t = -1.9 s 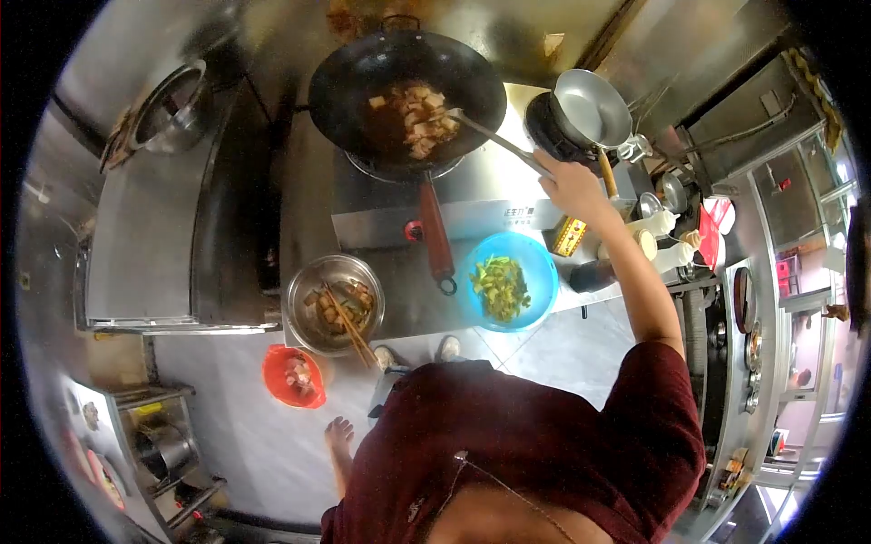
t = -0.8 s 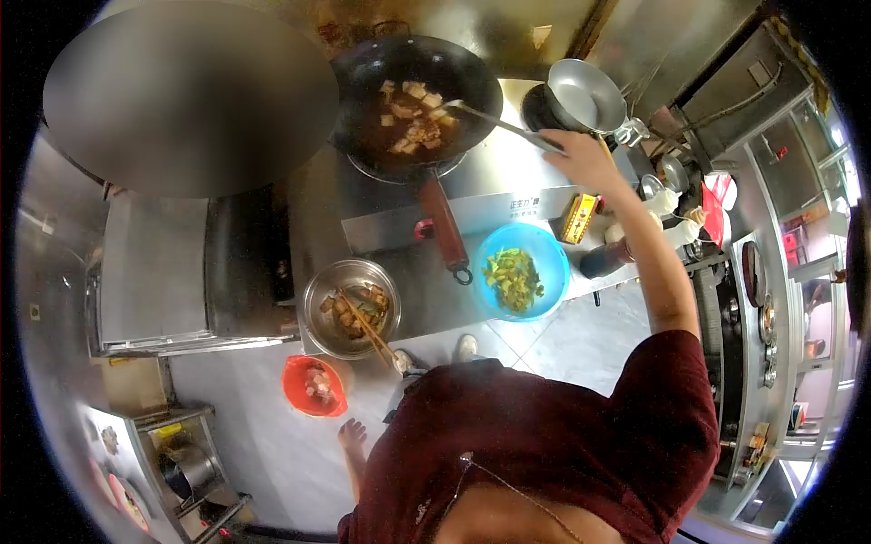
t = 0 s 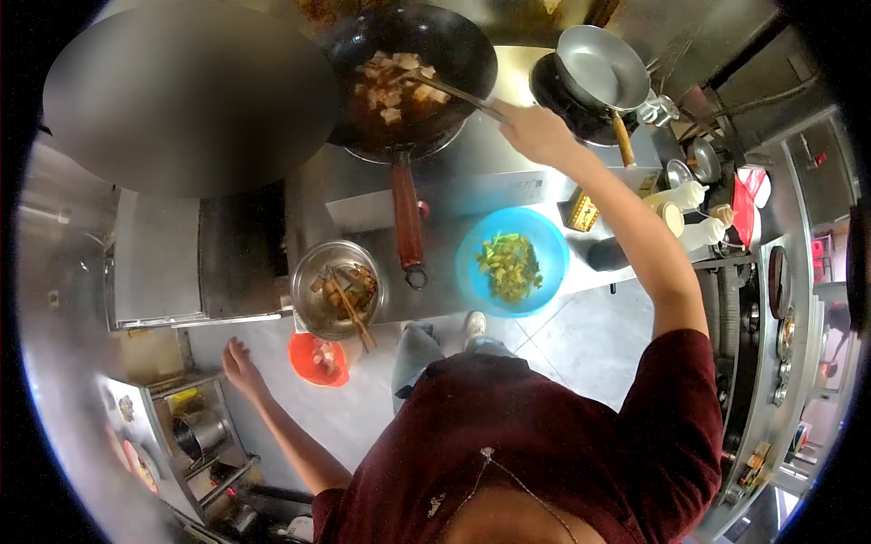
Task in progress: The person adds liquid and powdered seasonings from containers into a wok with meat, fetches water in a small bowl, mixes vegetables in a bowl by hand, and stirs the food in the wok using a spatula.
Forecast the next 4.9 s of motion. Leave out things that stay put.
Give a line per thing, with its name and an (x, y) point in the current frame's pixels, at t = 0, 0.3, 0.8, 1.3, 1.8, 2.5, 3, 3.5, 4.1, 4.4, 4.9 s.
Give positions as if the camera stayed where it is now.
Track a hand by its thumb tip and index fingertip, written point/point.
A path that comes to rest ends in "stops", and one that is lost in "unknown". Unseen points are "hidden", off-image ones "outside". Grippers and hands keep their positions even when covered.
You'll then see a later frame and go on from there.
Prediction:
metal spatula: (455, 92) (481, 88) (433, 70) (446, 77) (460, 99) (457, 128) (443, 91) (450, 99) (437, 89) (454, 82) (426, 85)
left hand: (232, 346)/(235, 340) (241, 341)/(243, 337) (241, 330)/(243, 326) (251, 341)/(252, 337) (245, 309)/(248, 304) (240, 315)/(242, 309) (252, 312)/(254, 306) (251, 306)/(253, 300) (249, 315)/(251, 308) (249, 323)/(250, 316) (250, 312)/(253, 306)
right hand: (504, 128)/(495, 103) (549, 125)/(537, 100) (483, 94)/(470, 70) (503, 109)/(489, 82) (513, 147)/(507, 117) (519, 185)/(505, 151) (495, 138)/(483, 113) (505, 136)/(499, 112) (483, 119)/(478, 100) (507, 117)/(503, 98) (454, 113)/(458, 116)

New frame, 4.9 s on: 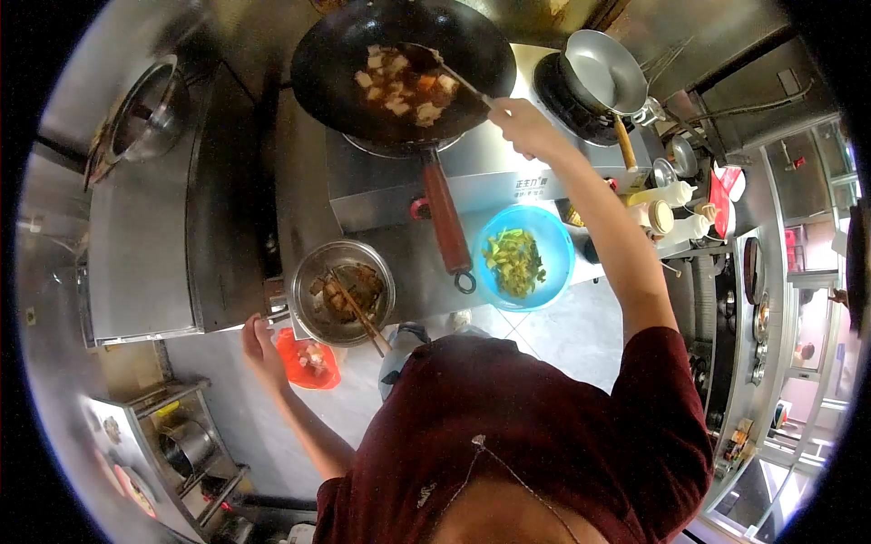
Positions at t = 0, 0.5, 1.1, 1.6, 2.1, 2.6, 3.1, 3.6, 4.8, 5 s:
metal spatula: (463, 82) (465, 72) (465, 86) (471, 111) (429, 56) (540, 107) (464, 102) (513, 140) (551, 156) (551, 156)
blue plastic bowl: (524, 258) (524, 258) (524, 258) (524, 258) (524, 258) (524, 258) (524, 258) (524, 258) (566, 248) (565, 246)
dark sauce squeeze bottle: (592, 250) (592, 250) (592, 250) (592, 250) (592, 250) (592, 250) (592, 250) (592, 250) (653, 249) (648, 249)
left hand: (257, 325)/(258, 317) (256, 321)/(258, 314) (258, 328)/(260, 320) (273, 319)/(273, 312) (279, 317)/(282, 309) (290, 325)/(290, 317) (410, 235)/(417, 235) (425, 205)/(434, 213) (537, 261)/(523, 251) (579, 239)/(571, 222)
right hand: (493, 114)/(492, 116) (500, 109)/(497, 90) (510, 122)/(501, 97) (533, 164)/(523, 132) (465, 86)/(462, 75) (606, 131)/(589, 110) (520, 133)/(505, 107) (571, 188)/(586, 163) (630, 259)/(656, 241) (628, 251)/(640, 238)

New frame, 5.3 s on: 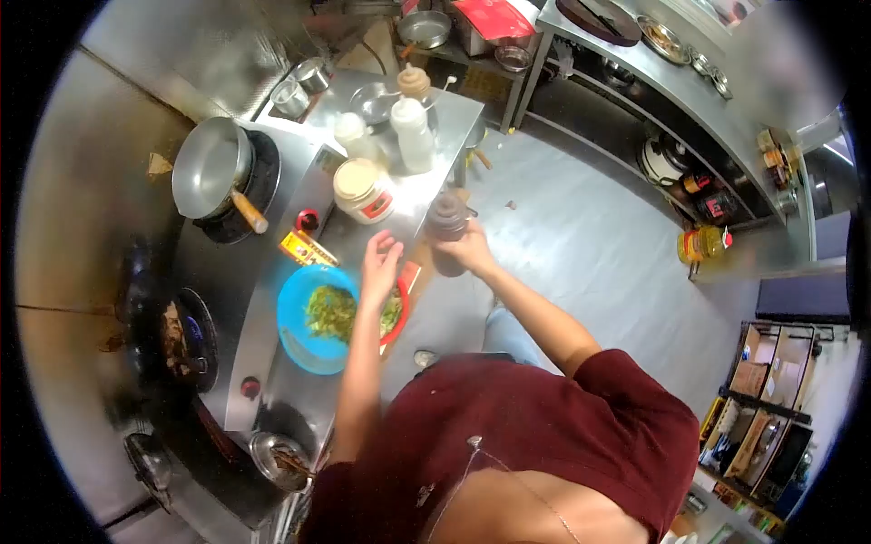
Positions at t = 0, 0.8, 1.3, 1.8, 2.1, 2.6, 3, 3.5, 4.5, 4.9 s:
blue plastic bowl: (323, 318) (323, 318) (323, 318) (323, 318) (323, 318) (319, 319) (324, 316) (330, 303) (334, 284) (336, 273)
dark sauce squeeze bottle: (449, 231) (423, 66) (400, 57) stops
white jar with cream lid and red label: (363, 190) (377, 162) (372, 151) stops
yellow seasoning box: (308, 250) (308, 250) (308, 250) (314, 234) (370, 184) (392, 209) stops
chopped green vegetables: (331, 313) (331, 313) (331, 313) (331, 313) (331, 313) (331, 313) (345, 303) (351, 292) (360, 281) (359, 272)
left hand: (391, 244)/(374, 231) (402, 170)/(356, 179) (361, 198)/(330, 206) (326, 223)/(294, 244) (386, 174)/(344, 200) (329, 341)/(317, 346) (330, 332)/(325, 331) (340, 314)/(338, 303) (360, 309)/(340, 299) (344, 283)/(333, 273)
right hand: (437, 243)/(440, 212) (422, 82)/(415, 68) (454, 136)/(452, 122) (425, 149)/(432, 127) (430, 146)/(430, 126) (428, 208)/(427, 208) (348, 290)/(353, 288) (360, 275)/(364, 273) (370, 255)/(374, 253) (375, 245)/(378, 243)

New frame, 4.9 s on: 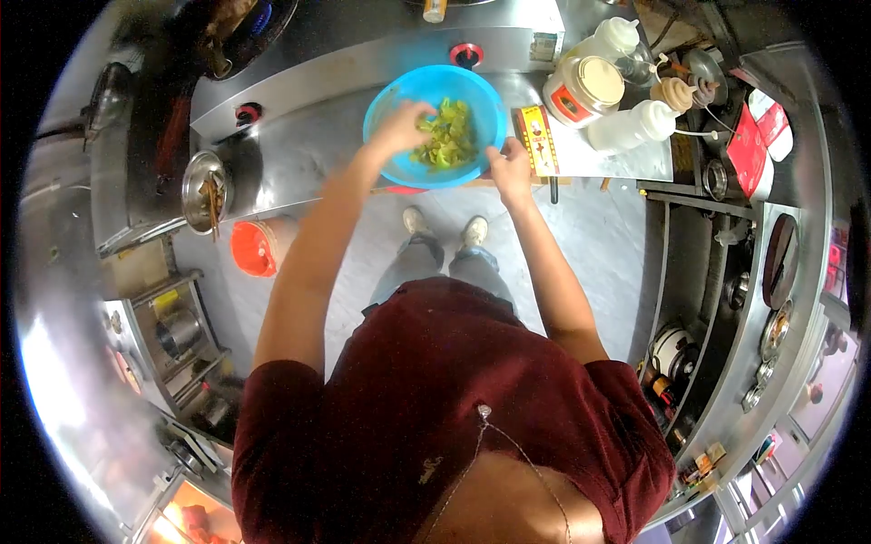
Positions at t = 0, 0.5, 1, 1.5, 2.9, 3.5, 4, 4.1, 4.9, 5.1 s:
metal spatula: (218, 52) (218, 52) (218, 52) (223, 35) hidden (164, 8) (207, 12) (205, 14) (209, 12) (218, 4)
left hand: (428, 137)/(430, 117) (442, 118)/(435, 110) (399, 120)/(400, 106) (209, 198)/(217, 193) (258, 281)/(262, 280) (275, 291)/(280, 290) (277, 284)/(283, 281) (278, 286)/(284, 283) (270, 282)/(274, 279) (272, 280)/(277, 278)
right hand: (490, 147)/(493, 148) (498, 144)/(500, 146) (501, 124)/(506, 117) (246, 39)/(249, 27) outside outside outside outside outside outside

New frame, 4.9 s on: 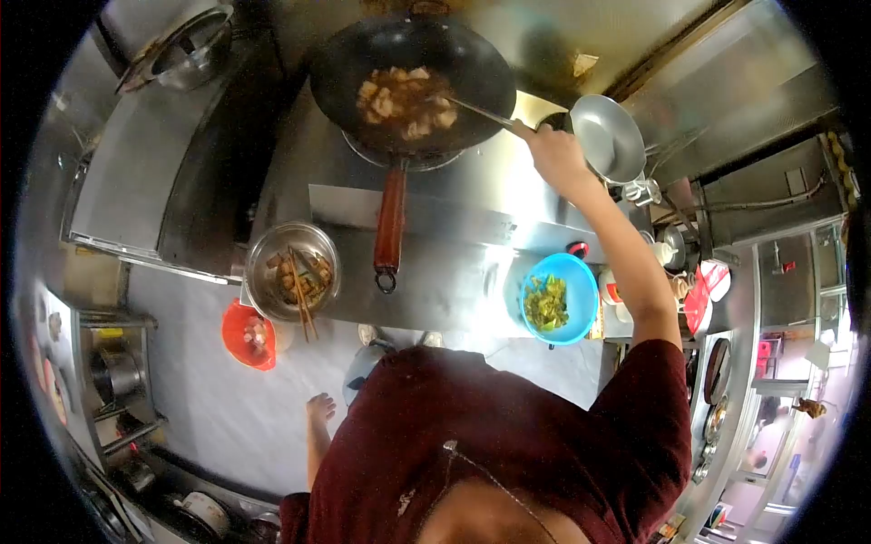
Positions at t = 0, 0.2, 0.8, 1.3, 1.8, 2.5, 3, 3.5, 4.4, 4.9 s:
metal spatula: (485, 113) (494, 113) (507, 104) (473, 91) (479, 87) (500, 134) (497, 127) (479, 97) (521, 139) (497, 134)
left hand: (318, 391)/(322, 388) (322, 389)/(325, 388) (321, 382)/(324, 381) (321, 385)/(326, 384) (323, 384)/(326, 383) (321, 384)/(325, 384) (317, 381)/(323, 379) (317, 380)/(321, 379) (391, 218)/(397, 226) (388, 217)/(398, 232)
right hand: (541, 147)/(526, 125) (552, 152)/(535, 131) (561, 135)/(538, 110) (528, 122)/(507, 100) (530, 124)/(512, 101) (566, 171)/(543, 145) (569, 156)/(546, 140) (529, 125)/(510, 106) (571, 181)/(552, 158) (515, 169)/(514, 154)

